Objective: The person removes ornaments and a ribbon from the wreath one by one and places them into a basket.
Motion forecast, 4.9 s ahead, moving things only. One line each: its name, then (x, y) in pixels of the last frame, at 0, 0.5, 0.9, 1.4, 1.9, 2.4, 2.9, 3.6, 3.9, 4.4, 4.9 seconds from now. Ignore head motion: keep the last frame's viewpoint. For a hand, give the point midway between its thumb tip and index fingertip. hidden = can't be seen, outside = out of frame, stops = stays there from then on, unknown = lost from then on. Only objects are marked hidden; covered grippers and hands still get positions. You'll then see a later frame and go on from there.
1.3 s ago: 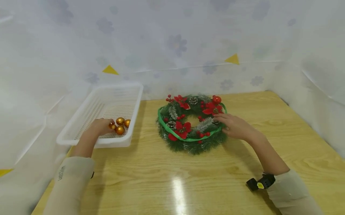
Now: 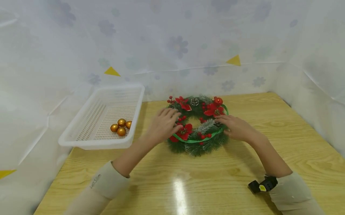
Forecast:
red ball ornament: (219, 102) (219, 102) (219, 102) (222, 108) (224, 114) (223, 114) (222, 113) (217, 121) (215, 123) stops
green ribbon: (193, 142) (193, 142) (175, 135) (197, 138) (197, 138) (208, 136) (211, 135) (205, 139) (203, 139) (206, 139) (208, 139)
left hand: (182, 119) (212, 139) (207, 139) (194, 141) (186, 137) (207, 140) (211, 140) (195, 143) (191, 143) (202, 141) (202, 141)
right hand: (221, 125) (224, 120) (224, 120) (219, 125) (214, 128) (229, 106) (226, 108) (227, 116) (224, 110) (220, 111) (223, 114)

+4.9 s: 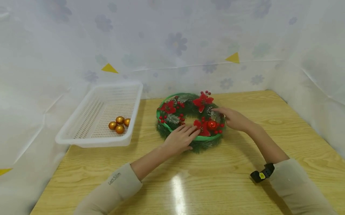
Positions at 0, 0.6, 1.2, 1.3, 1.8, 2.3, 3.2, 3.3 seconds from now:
red ball ornament: (212, 125) (204, 127) (205, 127) (205, 127) (205, 124) (207, 118) (190, 111) (184, 110)
green ribbon: (198, 138) (189, 137) (195, 140) stops
left hand: (198, 140) (189, 138) (207, 127) (208, 127) (208, 125) (210, 118) (192, 111) (187, 110)

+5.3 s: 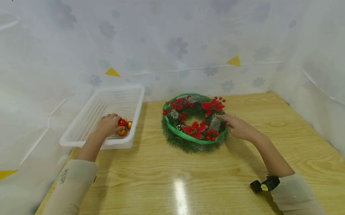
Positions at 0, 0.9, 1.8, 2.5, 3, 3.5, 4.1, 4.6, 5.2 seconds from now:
green ribbon: (185, 136) (185, 136) (185, 136) (185, 136) (183, 132) (183, 128) (184, 125) (192, 127) (194, 120)
left hand: (123, 123) (129, 111) (200, 138) (171, 121) (167, 120) (163, 115) (164, 112) (165, 113) (176, 109)

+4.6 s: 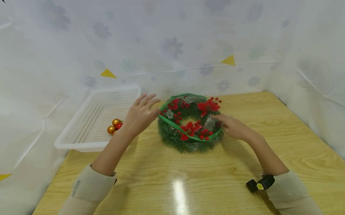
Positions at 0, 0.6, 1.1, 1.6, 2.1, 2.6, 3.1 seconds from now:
green ribbon: (177, 127) (177, 120) (176, 118) (178, 127) (184, 138) (180, 127) (170, 111)
left hand: (159, 114) (170, 109) (172, 108) (179, 121) (186, 138) (185, 130) (172, 111)

